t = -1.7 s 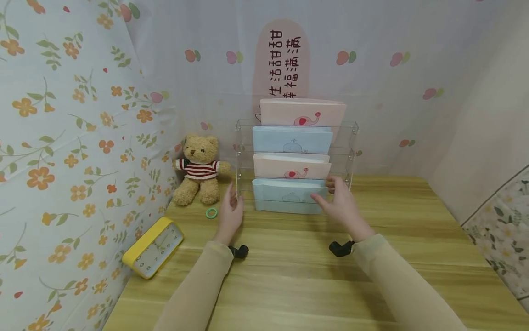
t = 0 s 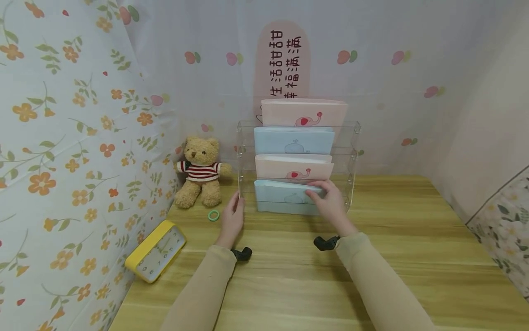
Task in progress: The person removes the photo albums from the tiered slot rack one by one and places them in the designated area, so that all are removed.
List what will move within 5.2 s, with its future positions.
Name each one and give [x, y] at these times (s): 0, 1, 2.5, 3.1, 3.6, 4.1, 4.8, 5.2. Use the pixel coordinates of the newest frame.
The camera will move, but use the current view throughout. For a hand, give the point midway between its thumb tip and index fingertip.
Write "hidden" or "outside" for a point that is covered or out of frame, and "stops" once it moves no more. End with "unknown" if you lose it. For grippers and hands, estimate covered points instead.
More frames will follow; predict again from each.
blue whale photo album: [289, 198] [293, 185] [295, 257] [295, 266] stops
right hand: [310, 189] [318, 180] [309, 236] [309, 248] [309, 248] [309, 233] [328, 160] [318, 160]

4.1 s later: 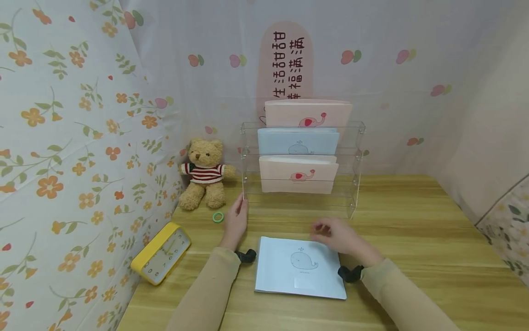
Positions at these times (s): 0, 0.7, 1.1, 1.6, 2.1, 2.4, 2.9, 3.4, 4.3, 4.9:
blue whale photo album: [300, 267] [300, 267] [300, 267] [300, 267] [300, 267] [300, 267] [300, 267] [300, 267] [300, 273] [304, 298]
pink elephant photo album: [298, 175] [298, 175] [298, 174] [297, 175] [297, 164] [302, 172] [302, 212] [302, 217] [303, 222] [303, 241]
right hand: [314, 234] [333, 160] [322, 161] [314, 164] [320, 157] [326, 163] [322, 201] [320, 206] [317, 207] [315, 222]

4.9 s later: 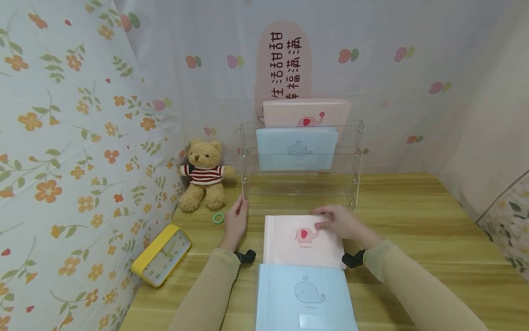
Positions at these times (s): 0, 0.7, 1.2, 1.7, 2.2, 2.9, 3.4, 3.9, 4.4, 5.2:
blue whale photo album: [296, 149] [296, 149] [296, 149] [296, 149] [296, 149] [296, 149] [296, 149] [296, 149] [305, 135] [377, 159]
right hand: [315, 221] [315, 225] [316, 225] [316, 224] [328, 164] [327, 131] [316, 135] [317, 135] [335, 124] [419, 159]

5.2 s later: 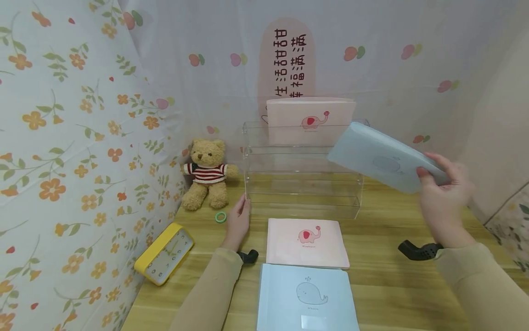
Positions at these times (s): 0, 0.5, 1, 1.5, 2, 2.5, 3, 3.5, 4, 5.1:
blue whale photo album: [384, 160] [426, 174] [403, 187] [395, 196] [395, 195] [392, 197] [393, 202] [384, 204] stops
right hand: [427, 159] [477, 182] [437, 190] [422, 192] [423, 192] [421, 196] [420, 203] [411, 208] [412, 211] [404, 171]

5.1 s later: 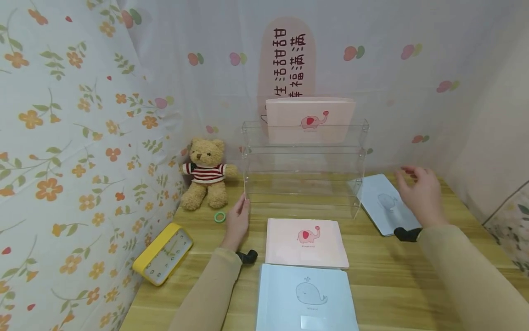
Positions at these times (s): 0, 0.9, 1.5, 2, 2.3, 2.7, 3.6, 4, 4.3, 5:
pink elephant photo album: [310, 121] [310, 121] [308, 122] [311, 107] [326, 104] [343, 143] [383, 232] [395, 249] [398, 258] [400, 265]
right hand: [403, 171] [329, 92] [325, 104] [334, 91] [356, 85] [376, 123] [404, 213] [411, 226] [410, 233] [409, 242]

